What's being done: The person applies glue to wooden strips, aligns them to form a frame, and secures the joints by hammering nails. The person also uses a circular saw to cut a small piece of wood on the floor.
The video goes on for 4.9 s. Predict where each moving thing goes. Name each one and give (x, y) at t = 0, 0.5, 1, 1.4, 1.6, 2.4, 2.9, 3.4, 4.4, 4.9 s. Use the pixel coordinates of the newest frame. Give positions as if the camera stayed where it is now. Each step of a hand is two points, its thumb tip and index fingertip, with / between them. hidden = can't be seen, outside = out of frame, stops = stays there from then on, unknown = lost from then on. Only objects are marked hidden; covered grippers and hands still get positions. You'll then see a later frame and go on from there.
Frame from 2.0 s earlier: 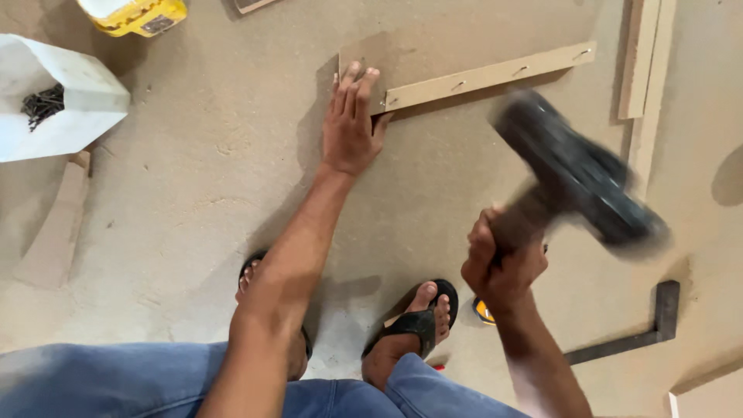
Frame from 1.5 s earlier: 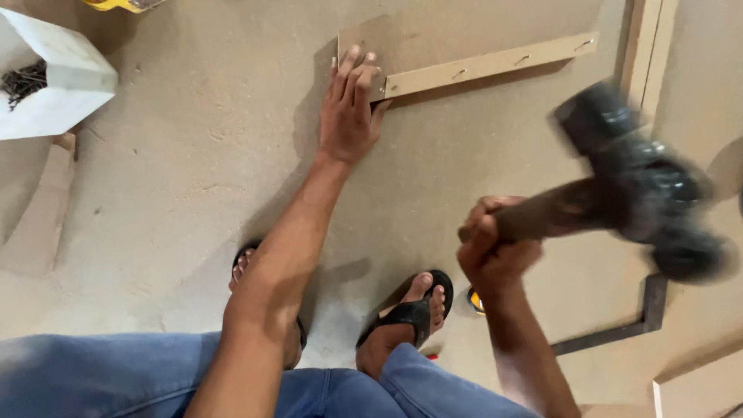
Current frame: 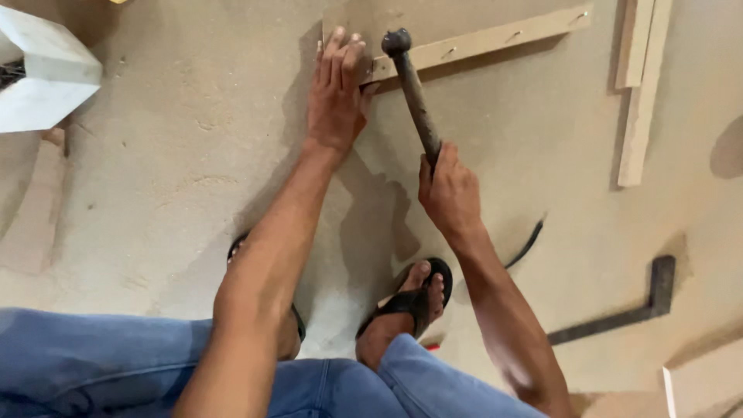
ball-peen hammer: (414, 99) (528, 144) (530, 156) (505, 132) (494, 113) (540, 118) (509, 112) (487, 95) (571, 170) (528, 125)
L-shaped wooden panel with nailed edge strip: (453, 26) (456, 32) (458, 37) (461, 42) (455, 29) (475, 6) outside outside outside (486, 14)
right hand: (425, 159)/(440, 152) (497, 182)/(500, 184) (498, 194)/(500, 194) (491, 182)/(504, 177) (484, 170)/(501, 163) (497, 171)/(515, 166) (489, 159)/(505, 154) (484, 148)/(499, 147) (507, 174)/(514, 172) (505, 167)/(511, 166)

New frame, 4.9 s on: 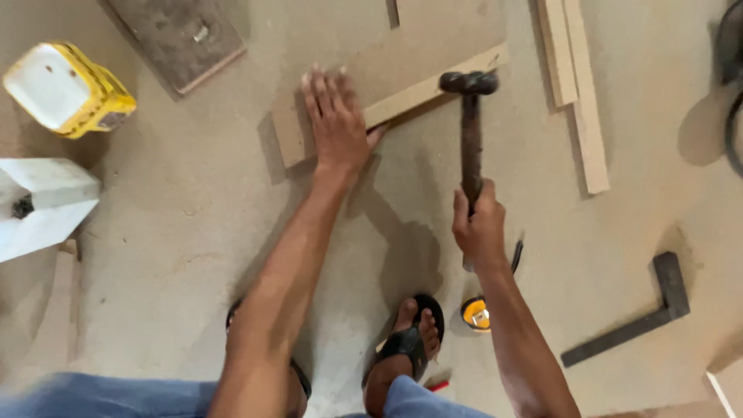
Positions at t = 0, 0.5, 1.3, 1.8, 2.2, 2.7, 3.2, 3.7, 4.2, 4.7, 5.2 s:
ball-peen hammer: (471, 145) (495, 174) (473, 129) (492, 123) (478, 122) (586, 152) (567, 155) (517, 148) (504, 161) (499, 181) (511, 182)
L-shaped wooden panel with nailed edge strip: (401, 56) (428, 48) (426, 48) (421, 61) (423, 52) (433, 43) (433, 40) (399, 56) (391, 54) (395, 68) (390, 88)
left hand: (388, 124)/(341, 64) (437, 101)/(404, 43) (443, 101)/(397, 51) (438, 98)/(395, 49) (440, 103)/(397, 52) (431, 106)/(402, 49) (428, 106)/(399, 48) (404, 118)/(369, 62) (317, 146)/(231, 116) (373, 136)/(351, 90) (366, 155)/(357, 125)
right hand: (458, 190)/(467, 187) (471, 210)/(473, 214) (478, 179)/(494, 171) (487, 178)/(503, 174) (483, 176)/(497, 169) (505, 188)/(510, 182) (496, 181)/(503, 177) (486, 191)/(493, 192) (474, 195)/(475, 199) (475, 198)/(475, 206) (487, 194)/(483, 200)

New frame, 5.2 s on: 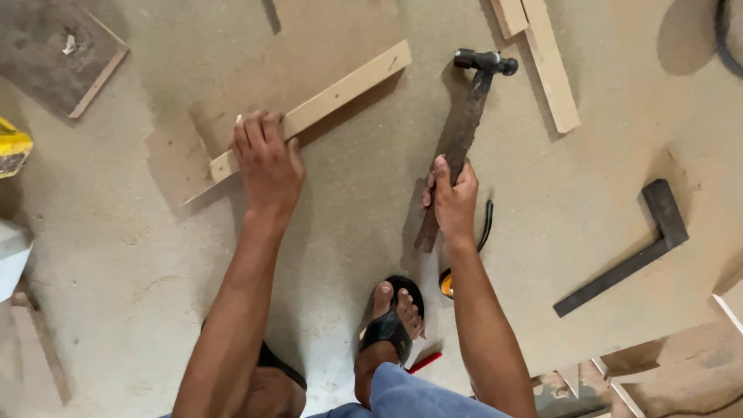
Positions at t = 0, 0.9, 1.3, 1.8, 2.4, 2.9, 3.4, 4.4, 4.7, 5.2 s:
ball-peen hammer: (462, 139) (456, 137) (458, 136) (457, 135) (448, 105) (451, 116) (429, 115) (435, 99) (437, 120) (441, 100)
L-shaped wooden panel with nailed edge strip: (308, 60) (308, 74) (310, 75) (307, 77) (307, 70) (309, 67) (308, 63) (305, 66) (307, 66) (312, 64)
left hand: (306, 137)/(285, 108) (398, 88)/(379, 65) (391, 95)/(377, 66) (391, 90)/(377, 70) (389, 89)/(376, 67) (390, 88)/(376, 67) (387, 90)/(377, 64) (391, 88)/(364, 42) (396, 87)/(355, 38) (396, 85)/(355, 37)
right hand: (439, 157)/(437, 164) (434, 161)/(432, 168) (436, 160)/(434, 165) (434, 161)/(433, 167) (445, 169)/(461, 158) (444, 169)/(462, 158) (438, 161)/(454, 153) (439, 166)/(453, 156) (434, 167)/(453, 155) (440, 156)/(458, 145)

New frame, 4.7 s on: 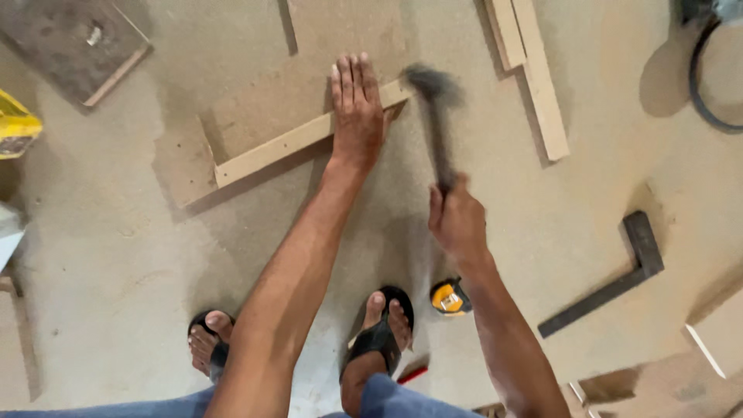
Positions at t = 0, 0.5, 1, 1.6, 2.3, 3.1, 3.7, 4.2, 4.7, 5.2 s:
ball-peen hammer: (439, 137) (444, 118) (488, 146) (483, 106) (484, 102) (486, 139) (448, 132) (430, 116) (438, 108) (447, 106)
left hand: (400, 104)/(363, 57) (399, 101)/(362, 56) (409, 103)/(365, 55) (393, 121)/(366, 63) (393, 124)/(362, 67) (404, 104)/(366, 61) (399, 102)/(363, 59) (399, 100)/(364, 57) (400, 99)/(365, 54) (391, 100)/(361, 55)
right hand: (436, 182)/(454, 170) (441, 171)/(459, 161) (499, 177)/(516, 155) (523, 123)/(512, 103) (512, 118)/(513, 105) (479, 181)/(498, 161) (451, 173)/(472, 136) (442, 163)/(456, 120) (445, 164)/(465, 124) (452, 154)/(471, 113)

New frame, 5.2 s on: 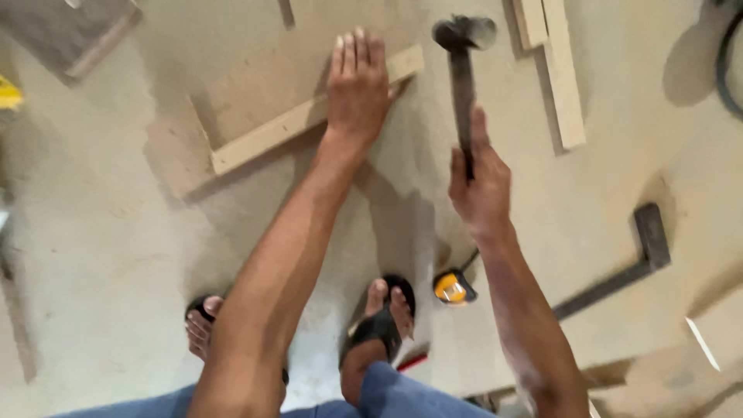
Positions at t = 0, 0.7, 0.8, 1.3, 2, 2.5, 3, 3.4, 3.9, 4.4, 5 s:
ball-peen hammer: (463, 93) (485, 120) (503, 132) (486, 135) (322, 157) (561, 186) (596, 233) stops
L-shaped wooden panel with nailed edge strip: (313, 56) (317, 44) (314, 41) (313, 37) (308, 41) (341, 57) (447, 48) (471, 46) (477, 49) (464, 44) (464, 44)
short wooden strip: (531, 21) (531, 21) (531, 21) (531, 21) (531, 21) (531, 21) (531, 21) (617, 18) (626, 1) outside outside
left hand: (398, 83)/(372, 31) (270, 149)/(162, 104) (265, 152)/(159, 109) (252, 155)/(163, 114) (237, 158)/(165, 115) (274, 183)/(244, 154) (445, 237)/(414, 197) (447, 194)/(441, 163) (465, 198)/(468, 163) (339, 125)/(323, 86) (329, 61)/outside
right hand: (461, 145)/(487, 103) (453, 182)/(471, 167) (445, 198)/(464, 186) (420, 193)/(437, 178) (345, 194)/(357, 175) (530, 209)/(548, 201) (568, 203)/(620, 192) (559, 60)/(577, 34) (603, 96)/(616, 72) (563, 75)/(574, 67) (481, 82)/(487, 56)

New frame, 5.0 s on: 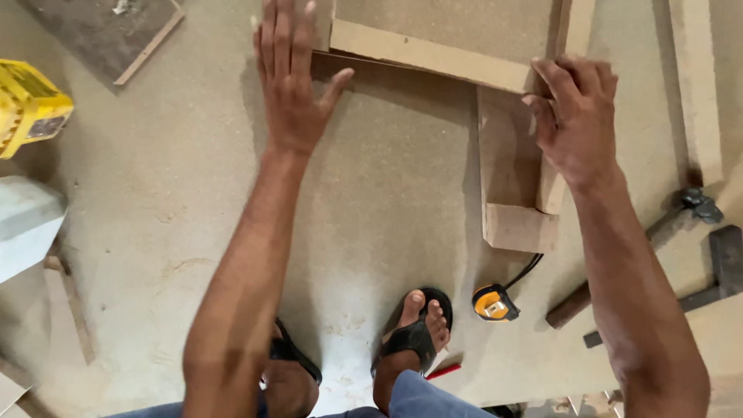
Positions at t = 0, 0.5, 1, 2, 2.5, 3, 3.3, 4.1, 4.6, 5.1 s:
short wooden strip: (439, 57) (451, 66) (448, 69) (448, 70) (448, 69) (445, 72) (439, 74) (442, 72) (449, 82) (441, 79)
left hand: (353, 74)/(309, 13) (352, 69)/(338, 26) (350, 68)/(339, 34) (343, 69)/(341, 34) (343, 70)/(344, 35) (346, 67)/(343, 38) (344, 67)/(340, 38) (341, 73)/(329, 31) (338, 65)/(331, 37) (341, 66)/(330, 43)
right hand: (527, 98)/(537, 69) (518, 102)/(599, 54) (515, 107)/(549, 77) (512, 104)/(583, 58) (510, 108)/(577, 66) (505, 109)/(573, 63) (502, 108)/(535, 87) (501, 106)/(557, 67) (520, 110)/(548, 91) (521, 101)/(541, 91)

